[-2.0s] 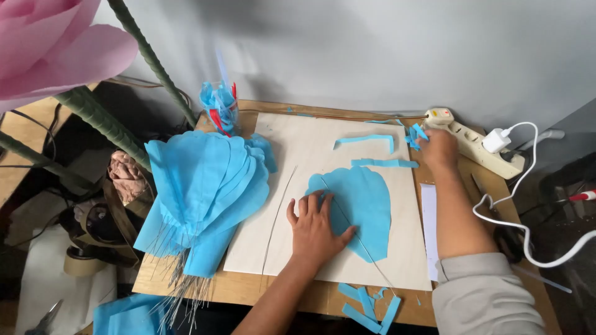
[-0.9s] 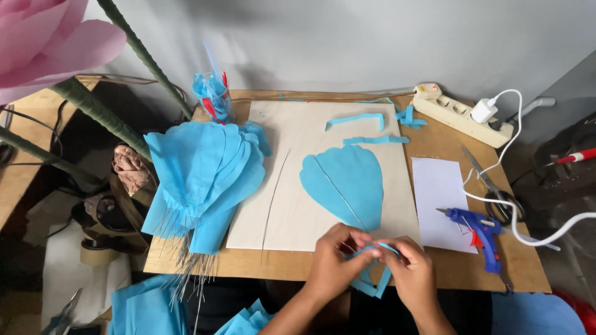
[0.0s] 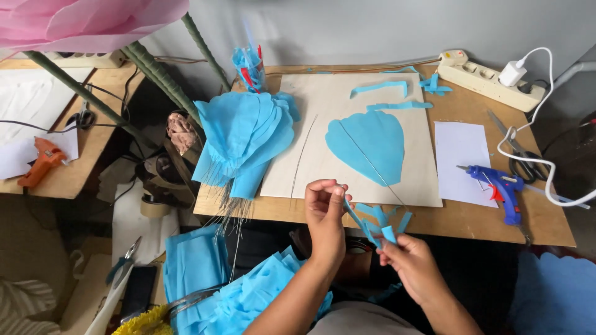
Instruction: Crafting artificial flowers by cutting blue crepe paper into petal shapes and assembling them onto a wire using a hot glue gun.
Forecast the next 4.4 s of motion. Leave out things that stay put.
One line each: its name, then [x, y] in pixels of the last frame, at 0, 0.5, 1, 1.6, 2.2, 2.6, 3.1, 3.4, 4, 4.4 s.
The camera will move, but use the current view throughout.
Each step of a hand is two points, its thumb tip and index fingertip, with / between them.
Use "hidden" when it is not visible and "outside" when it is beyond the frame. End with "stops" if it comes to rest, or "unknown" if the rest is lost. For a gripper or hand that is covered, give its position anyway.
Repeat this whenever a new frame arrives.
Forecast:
blue hot glue gun: [499, 181] [499, 181] [499, 181] [499, 181] [499, 181] [499, 181] [499, 181] [499, 181] [504, 197] [489, 191]
narrow blue paper strip: [363, 226] [330, 249] [386, 229] [400, 243] [364, 216] [351, 214] [376, 221] [390, 201] [403, 204] [398, 208]
narrow blue paper strip: hidden hidden [368, 265] [342, 262] [335, 253] [334, 222] [358, 216] [372, 186] [386, 194] [381, 195]
left hand: [339, 189]/[335, 184] [284, 172]/[280, 165] [390, 222]/[384, 228] [382, 247]/[382, 247] [339, 192]/[340, 203] [328, 171]/[330, 181] [361, 165]/[362, 175] [393, 179]/[391, 183] [411, 187]/[409, 193] [404, 187]/[401, 193]
right hand: [383, 245]/[375, 241] [366, 270]/[357, 273] [394, 244]/[391, 238] [426, 235]/[428, 227] [403, 241]/[401, 240] [383, 264]/[383, 270] [392, 280]/[392, 278] [505, 208]/[521, 202] [499, 226]/[504, 215] [485, 214]/[492, 209]

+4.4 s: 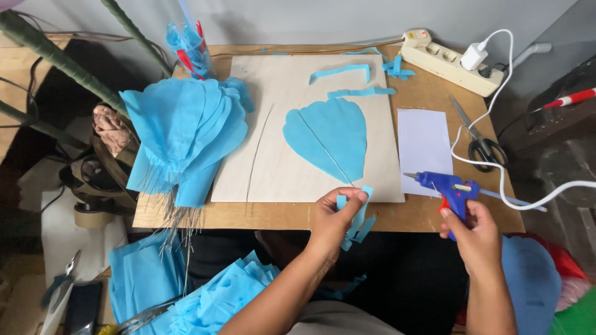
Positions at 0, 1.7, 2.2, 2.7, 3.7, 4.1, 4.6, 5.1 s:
blue hot glue gun: [451, 188] [452, 174] stops
black-handled scissors: [477, 138] hidden [373, 253] [350, 246] [357, 248] [365, 249] [375, 250] [383, 254]
narrow blue paper strip: [359, 216] [332, 214] [338, 218] [341, 214] [341, 212] [336, 216] [334, 219] [335, 221]
narrow blue paper strip: [341, 202] [306, 203] [315, 213] [310, 219] [307, 213] [305, 207] [302, 202] [301, 202]
left hand: [364, 193]/[362, 199] [330, 192]/[328, 195] [338, 201]/[338, 207] [334, 206]/[333, 211] [334, 206]/[335, 207] [332, 211]/[332, 212] [328, 213]/[332, 210] [325, 218]/[321, 210]

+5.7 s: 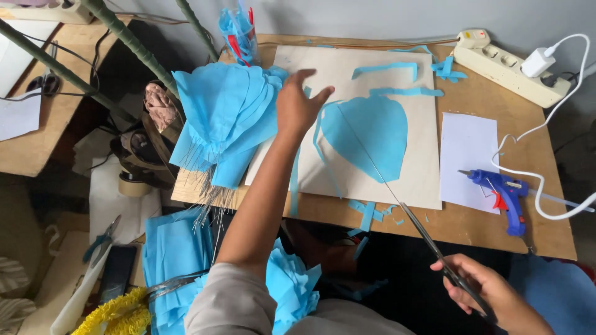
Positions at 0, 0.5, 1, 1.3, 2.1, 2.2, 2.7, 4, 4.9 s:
black-handled scissors: [442, 262] [416, 228] [430, 205] [426, 205] [391, 241] [389, 240] [387, 238] [396, 245] [399, 245]
narrow blue paper strip: [294, 181] [316, 204] [389, 219] [390, 228] [372, 216] [371, 217] [369, 215] [361, 213] [363, 213]
left hand: [333, 87]/[315, 77] [361, 190]/[371, 190] [398, 222]/[391, 196] [397, 229]/[397, 223] [378, 195]/[380, 199] [377, 195]/[379, 198] [374, 192]/[375, 194] [370, 200]/[371, 196] [375, 199]/[375, 196]
right hand: [445, 288]/[432, 270] [406, 249]/[403, 224] [403, 219]/[418, 197] [399, 221]/[411, 203] [378, 260]/[377, 236] [377, 259]/[376, 236] [374, 258]/[376, 238] [387, 266]/[386, 246] [391, 268]/[389, 248]

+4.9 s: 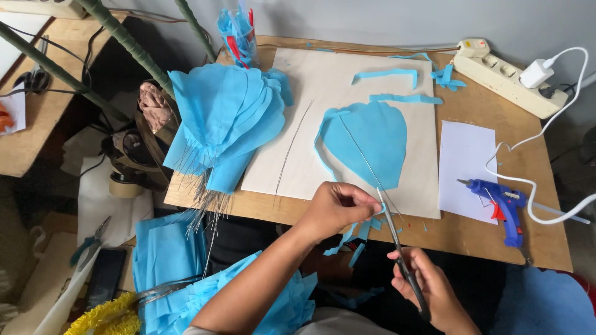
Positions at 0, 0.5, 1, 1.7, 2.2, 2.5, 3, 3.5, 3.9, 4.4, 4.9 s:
black-handled scissors: [400, 256] [397, 254] [401, 256] [400, 254] [403, 255] [407, 257] [408, 262] [414, 267] [420, 276] [580, 320] [544, 171]
narrow blue paper strip: [366, 224] [364, 227] [365, 226] [364, 227] [364, 228] [366, 227] [366, 226] [367, 228] [369, 233] [282, 245] [272, 237]
left hand: [379, 210]/[379, 207] [377, 208]/[381, 206] [376, 212]/[379, 210] [379, 212]/[382, 211] [378, 212]/[383, 213] [379, 214]/[382, 212] [375, 216]/[367, 208] [380, 223]/[362, 211] [380, 228]/[359, 215] [267, 193]/[261, 196] [259, 189]/[256, 194]
right hand: [392, 279]/[390, 258] [387, 276]/[386, 257] [393, 280]/[392, 259] [392, 277]/[390, 258] [393, 275]/[393, 258] [398, 277]/[397, 261] [400, 283]/[398, 267] [408, 289]/[405, 274] [415, 296]/[412, 283] [556, 330]/[573, 307] [545, 191]/[549, 173]

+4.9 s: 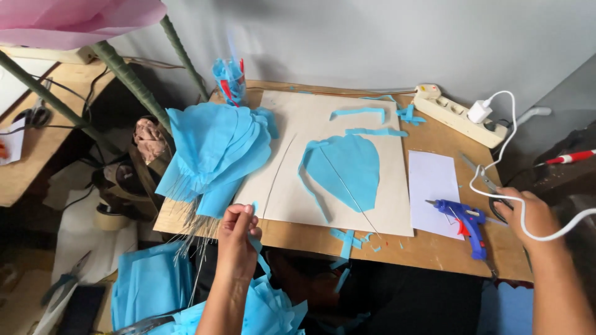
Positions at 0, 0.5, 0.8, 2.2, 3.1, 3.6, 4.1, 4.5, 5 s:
blue hot glue gun: [465, 215] [465, 215] [465, 215] [465, 215] [473, 220] [415, 200] [365, 157] [361, 145] [357, 137]
black-handled scissors: [494, 189] [474, 171] [476, 169] [471, 168] stops
narrow blue paper strip: [260, 254] [279, 206] [288, 207] [280, 180] stops
left hand: [248, 207]/[245, 213] [280, 167]/[276, 163] [294, 146]/[293, 142] [333, 181]/[327, 162] [342, 179]/[330, 159] [344, 182]/[329, 160] [340, 181]/[327, 160] stops
right hand: [499, 207]/[499, 191] [479, 185]/[478, 171] [495, 182]/[493, 171] [468, 228]/[480, 232] [478, 237]/[486, 236] [422, 214]/[426, 213] [372, 167]/[383, 165] [369, 155]/[377, 153] [362, 146]/[372, 142]

